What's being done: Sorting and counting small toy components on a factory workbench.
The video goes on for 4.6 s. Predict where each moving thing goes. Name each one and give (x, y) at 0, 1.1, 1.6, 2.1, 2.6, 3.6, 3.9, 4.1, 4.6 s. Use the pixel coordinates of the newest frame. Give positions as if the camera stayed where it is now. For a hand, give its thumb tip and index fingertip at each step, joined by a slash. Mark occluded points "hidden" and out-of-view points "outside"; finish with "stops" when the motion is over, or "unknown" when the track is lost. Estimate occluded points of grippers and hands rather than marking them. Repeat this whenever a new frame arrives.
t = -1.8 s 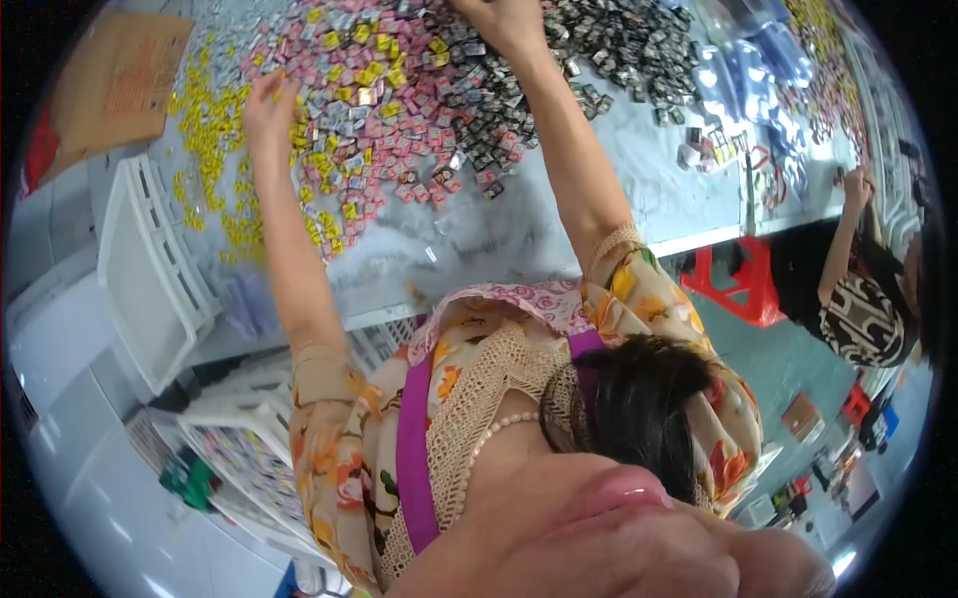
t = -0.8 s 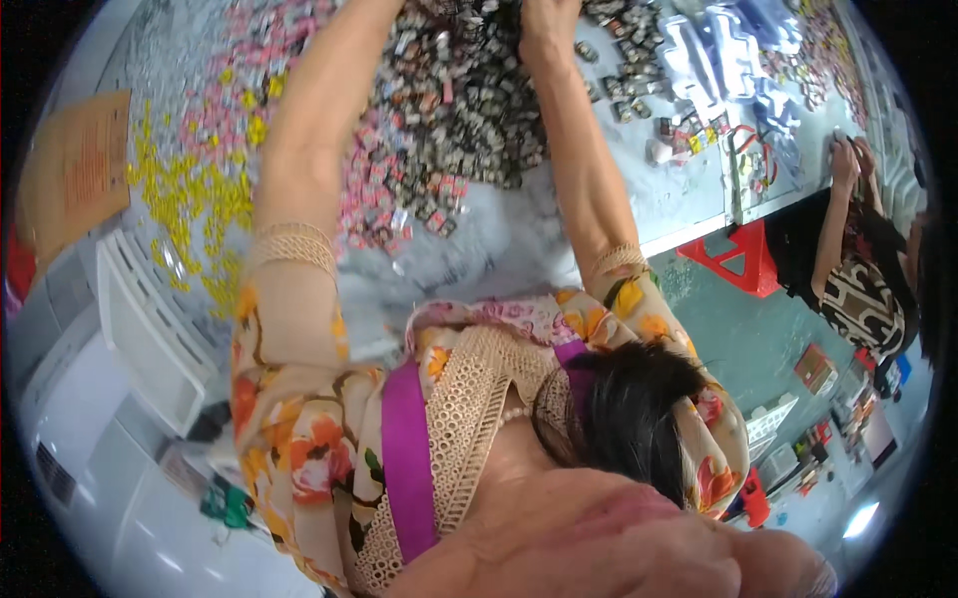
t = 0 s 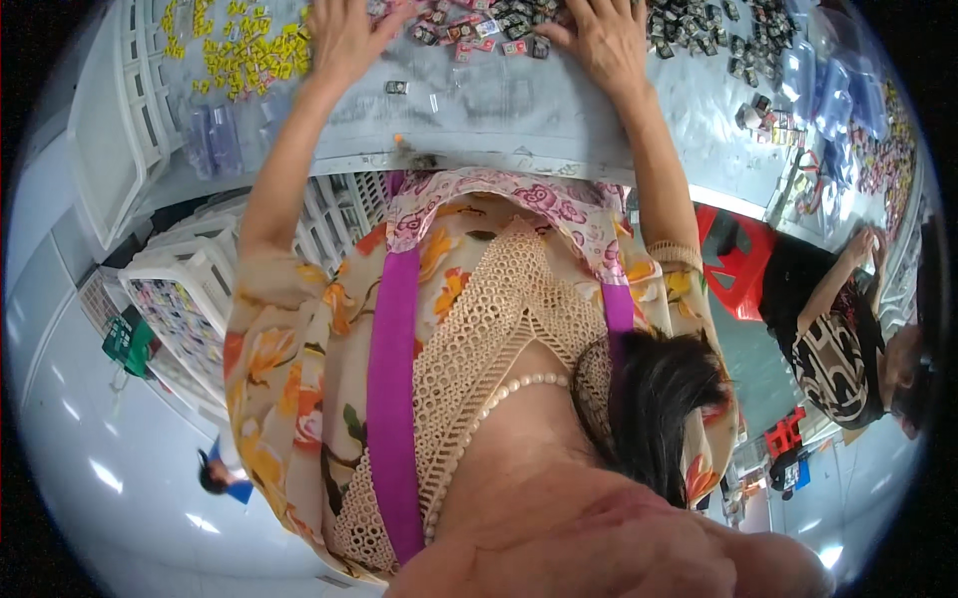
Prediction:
pile of black toy pieces: (659, 22) (706, 3) stops
pile of pink toy pieces: (449, 27) (406, 14) outside stops
left hand: (395, 14)/outside (382, 54)/(337, 39) outside outside outside unknown
right hand: (544, 29)/outside (459, 40)/(432, 5) (549, 134)/(538, 117) (544, 150)/(530, 132) (525, 105)/(525, 103) (546, 113)/(543, 95) (550, 124)/(549, 107) (545, 132)/(538, 117) (554, 138)/(543, 127)

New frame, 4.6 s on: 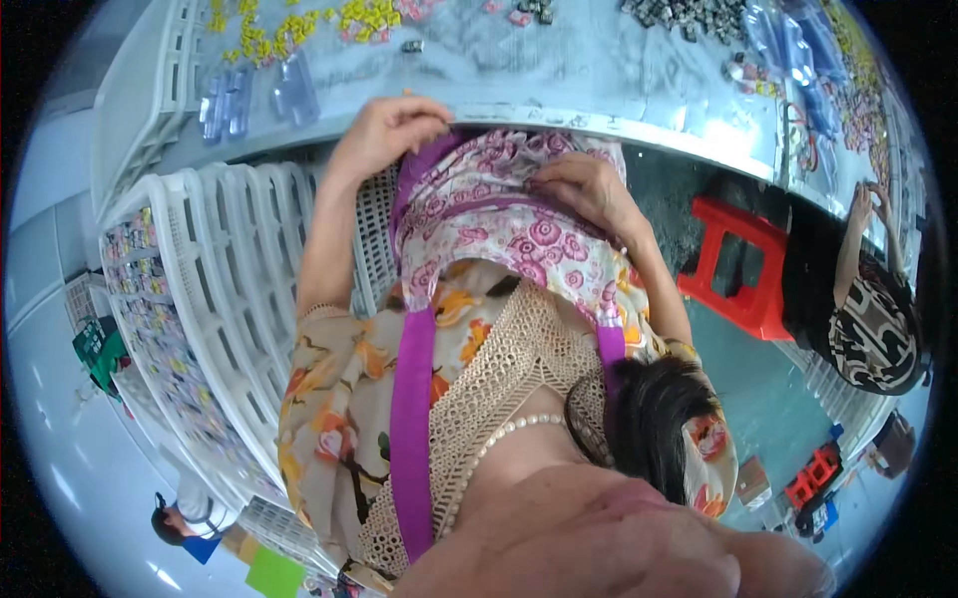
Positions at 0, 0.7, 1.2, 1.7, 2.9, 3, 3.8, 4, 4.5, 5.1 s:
pile of black toy pieces: (686, 15) (686, 15) (686, 15) (686, 15) outside outside outside outside outside outside
pile of yellow toy pieces: (292, 27) (292, 27) (292, 27) (292, 27) (292, 27) (292, 27) (292, 27) (292, 27) (292, 27) (291, 61)
pile of pink toy pieces: (456, 32) (456, 32) outside outside (474, 23) stops
left hand: (436, 118)/(443, 114) (434, 22)/outside outside outside outside outside outside outside outside (222, 34)/(201, 48)
right hand: (554, 182)/(542, 171) (513, 98)/(503, 76) (553, 35)/outside outside outside outside outside outside outside (590, 61)/(634, 7)

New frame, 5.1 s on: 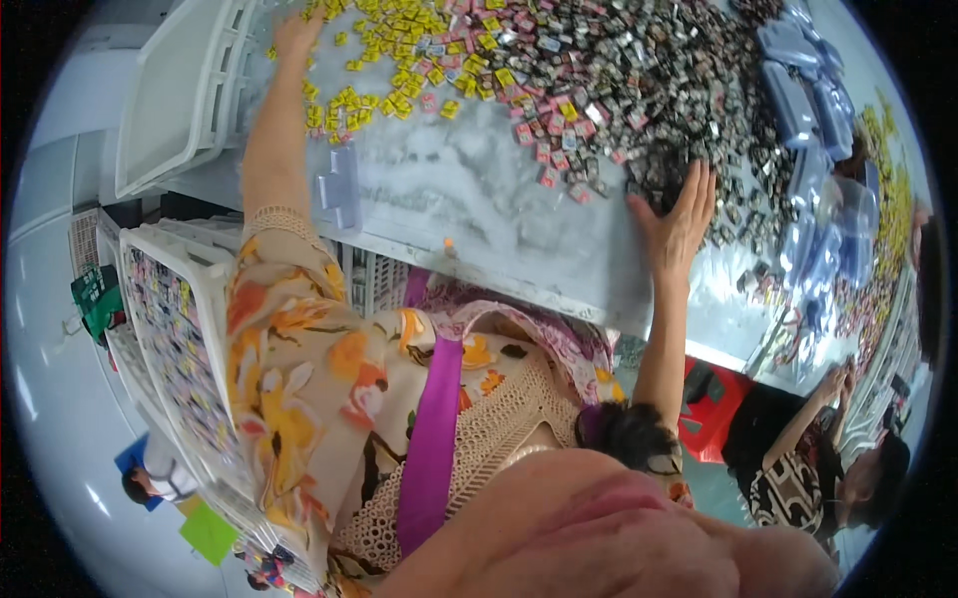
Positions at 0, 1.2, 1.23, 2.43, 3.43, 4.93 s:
pile of black toy pieces: (666, 97) (657, 64) stops
pile of yellow toy pieces: (374, 60) (393, 72) (399, 69) (397, 88) (343, 102) (343, 102)
left hand: (314, 9)/(290, 13) outside outside outside (470, 149)/(463, 96) (503, 143)/(508, 123)
right hand: (638, 192)/(698, 159) (688, 146)/(718, 119) (688, 146)/(719, 120) (686, 157)/(719, 129) (608, 149)/(637, 108) (615, 197)/(617, 177)

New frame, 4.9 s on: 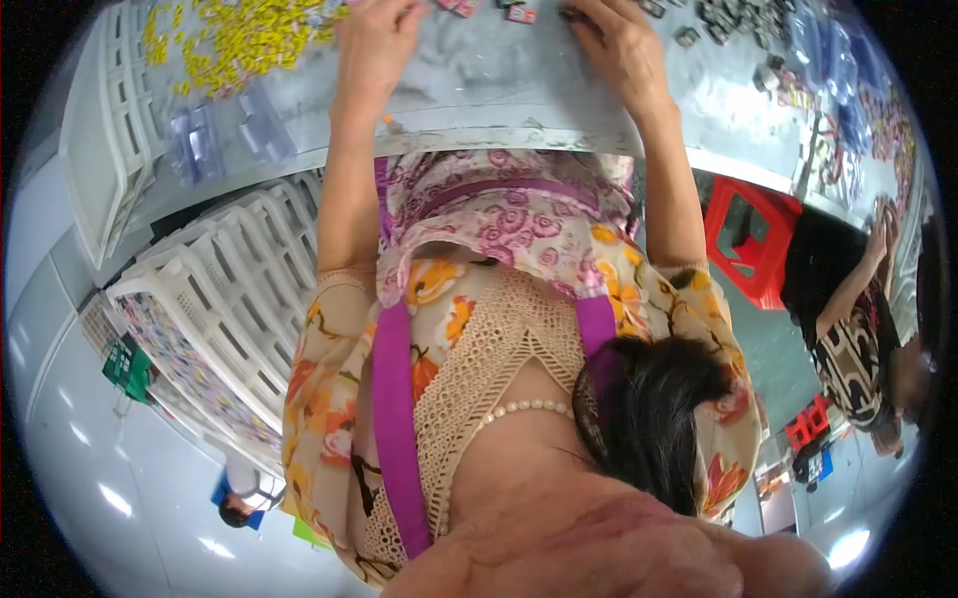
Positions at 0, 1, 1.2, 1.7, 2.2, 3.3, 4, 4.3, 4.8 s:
left hand: (423, 8)/outside (360, 24)/(358, 2) (364, 29)/(347, 15) (351, 44)/(345, 20) (437, 21)/outside (487, 73)/(485, 45) (494, 73)/(493, 44) (498, 66)/(498, 46) (495, 61)/(496, 43)
right hand: (580, 25)/(573, 3) (604, 18)/outside (616, 10)/outside (641, 9)/outside (585, 38)/(588, 18) (532, 64)/(524, 42) (545, 52)/(547, 33) (552, 18)/(550, 6) (531, 63)/(533, 46)

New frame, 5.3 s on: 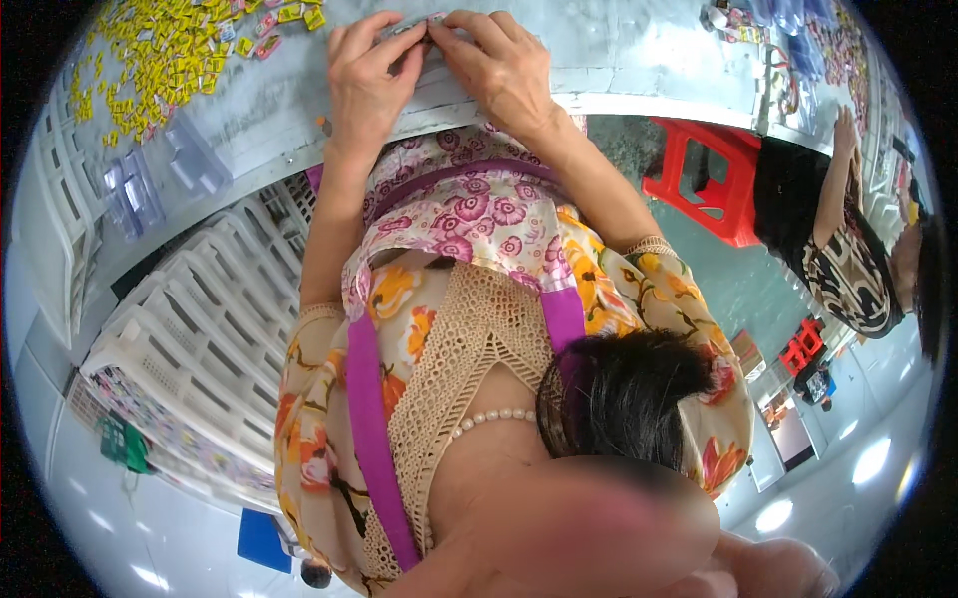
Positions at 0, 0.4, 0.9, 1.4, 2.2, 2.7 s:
pile of yellow toy pieces: (157, 63) (157, 63) (157, 63) (157, 63) (128, 40) (142, 94)
left hand: (415, 45)/(425, 21) (419, 43)/(426, 22) outside outside (196, 10)/(181, 2) outside
right hand: (457, 59)/(439, 30) (467, 58)/(451, 22) outside outside unknown

